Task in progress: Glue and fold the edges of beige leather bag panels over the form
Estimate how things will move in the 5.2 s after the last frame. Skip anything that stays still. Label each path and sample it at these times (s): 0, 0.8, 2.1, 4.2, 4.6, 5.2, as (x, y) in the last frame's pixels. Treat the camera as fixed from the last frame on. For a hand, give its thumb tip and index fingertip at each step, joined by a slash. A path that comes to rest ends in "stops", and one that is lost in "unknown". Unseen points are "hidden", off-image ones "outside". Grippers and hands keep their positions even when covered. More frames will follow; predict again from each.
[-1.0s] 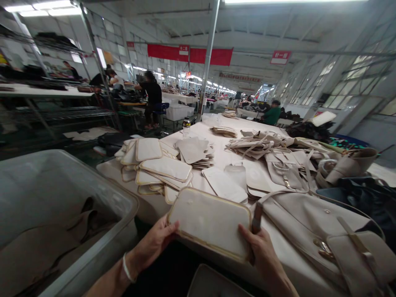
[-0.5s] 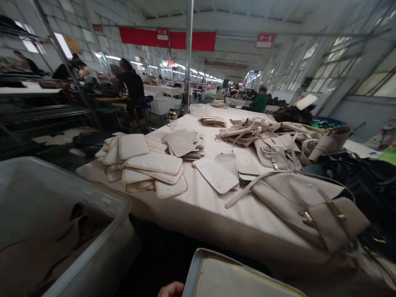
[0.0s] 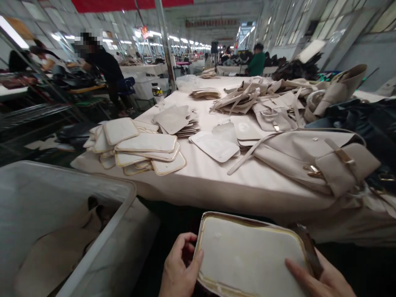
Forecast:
beige rectangular panel with glued edges: (251, 257) (252, 261) (252, 258) hidden (241, 259) (242, 256)
beige leather bag body on a form: (252, 254) (247, 261) (245, 250) hidden (252, 265) (326, 288)
flat brown tool with grey tape: (309, 250) (213, 263) (203, 273) hidden (327, 289) (328, 284)
left hand: (200, 248)/(194, 241) (205, 215)/(204, 218) (200, 244)/(193, 236) unknown
right hand: (286, 257)/(282, 241) (218, 274)/(210, 240) (212, 271)/(199, 251) unknown

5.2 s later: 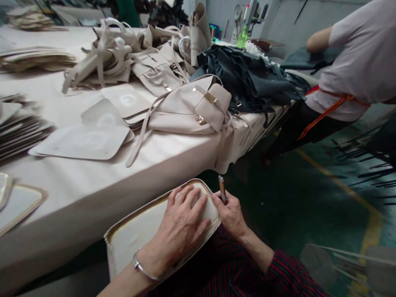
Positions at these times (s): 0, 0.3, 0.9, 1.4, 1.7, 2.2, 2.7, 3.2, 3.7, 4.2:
beige rectangular panel with glued edges: (160, 233) (163, 231) (160, 231) (161, 233) (172, 228) (164, 233) (166, 235) (170, 231) stops
beige leather bag body on a form: (160, 236) (163, 234) (160, 234) (161, 238) (172, 232) (165, 237) (166, 238) (171, 234) stops
flat brown tool with grey tape: (223, 192) (227, 190) (220, 202) (216, 216) (210, 179) (190, 182) (194, 184) (188, 198) (188, 206) (200, 143)
left hand: (206, 214)/(209, 196) (212, 227)/(210, 199) (207, 221)/(211, 199) (207, 215)/(211, 204) (160, 210)/(155, 192) (112, 229)/(129, 221) (114, 239)/(130, 224) (150, 216)/(160, 202) (121, 244)/(130, 224) (146, 227)/(156, 202)
right hand: (213, 196)/(212, 202) (214, 195)/(214, 201) (212, 206)/(211, 207) (216, 212)/(212, 215) (199, 191)/(200, 177) (187, 184)/(183, 186) (189, 185)/(186, 187) (192, 187)/(177, 191) (191, 191)/(181, 196) (177, 149)/(189, 167)

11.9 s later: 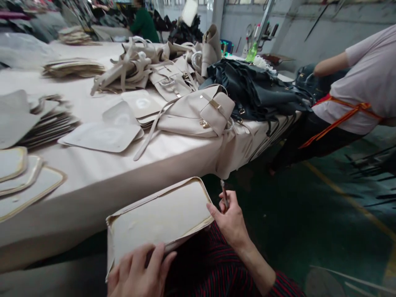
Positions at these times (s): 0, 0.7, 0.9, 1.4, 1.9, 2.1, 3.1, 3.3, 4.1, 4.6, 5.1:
beige rectangular panel with glued edges: (161, 224) (157, 223) (157, 221) (157, 221) (161, 215) (161, 215) (163, 218) (163, 219) (161, 223) (163, 222) (160, 220)
beige leather bag body on a form: (161, 227) (157, 225) (156, 223) (157, 223) (161, 218) (161, 218) (163, 220) (162, 222) (160, 226) (163, 225) (160, 222)
flat brown tool with grey tape: (225, 196) (220, 202) (211, 208) (216, 203) (216, 187) (211, 180) (226, 210) (222, 228) (227, 205) (228, 201) (216, 209)
left hand: (171, 244)/(166, 240) (199, 205)/(205, 188) (196, 202)/(206, 191) (194, 205)/(206, 195) (196, 208)/(208, 192) (194, 206)/(206, 192) (193, 232)/(193, 229) (193, 228)/(193, 231) (192, 248)/(198, 229) (209, 219)/(207, 219) (207, 217)/(204, 220)
right hand: (211, 203)/(219, 203) (212, 203)/(209, 205) (214, 207)/(207, 210) (208, 200)/(212, 208) (203, 193)/(207, 192) (202, 191)/(202, 183) (210, 216)/(217, 216) (210, 223)/(208, 217) (216, 211)/(221, 211) (224, 194)/(221, 204) (214, 190)/(214, 196)

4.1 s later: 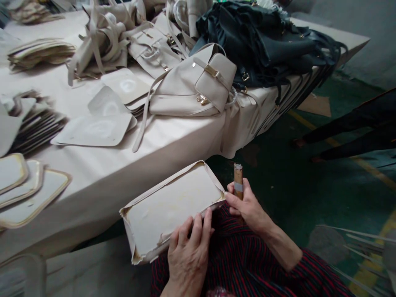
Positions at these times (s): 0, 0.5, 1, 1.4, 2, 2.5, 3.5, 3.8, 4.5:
beige rectangular panel with glued edges: (172, 209) (174, 208) (171, 205) (168, 202) (173, 206) (173, 207) (172, 206) (167, 206) (172, 200)
beige leather bag body on a form: (172, 211) (175, 210) (171, 208) (168, 204) (173, 208) (173, 210) (173, 208) (168, 208) (172, 202)
flat brown tool with grey tape: (238, 185) (239, 181) (227, 189) (220, 180) (226, 176) (253, 169) (232, 191) (220, 176) (203, 156)
left hand: (207, 227)/(211, 210) (221, 200)/(218, 200) (218, 197)/(215, 200) (206, 197)/(206, 193) (220, 226)/(214, 207) (219, 223)/(216, 204) (203, 234)/(206, 215) (202, 221)/(206, 212) (196, 166)/(198, 159)
right hand: (226, 192)/(232, 190) (234, 174)/(231, 184) (222, 171)/(223, 177) (213, 165)/(215, 172) (226, 157)/(227, 165) (251, 158)/(251, 163) (219, 191)/(224, 195) unknown

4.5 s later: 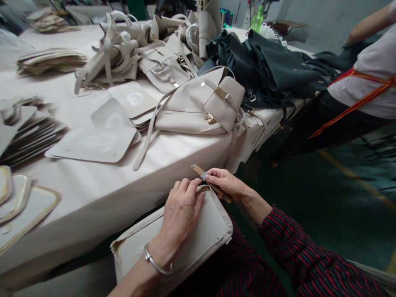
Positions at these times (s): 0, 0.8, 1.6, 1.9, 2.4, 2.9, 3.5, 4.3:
beige rectangular panel with glued edges: (173, 237) (169, 248) (180, 237) (175, 244) (161, 250) (165, 253) (150, 259) (158, 252)
beige leather bag body on a form: (173, 240) (169, 251) (180, 240) (175, 247) (162, 253) (166, 255) (151, 262) (159, 255)
flat brown tool with grey tape: (210, 181) (196, 187) (225, 151) (173, 179) (87, 256) (106, 252) (79, 224) (67, 215)
left hand: (202, 193)/(204, 185) (199, 211)/(203, 196) (198, 211)/(202, 193) (158, 242)/(162, 217) (106, 255)/(114, 249) (99, 258)/(98, 265) (96, 267)/(107, 249) (112, 246)/(120, 232)
right hand: (204, 175)/(206, 179) (198, 193)/(197, 196) (207, 161)/(214, 161) (172, 188)/(173, 185) (97, 252)/(111, 249) (110, 257)/(114, 240) (85, 243)/(94, 239) (57, 234)/(78, 226)

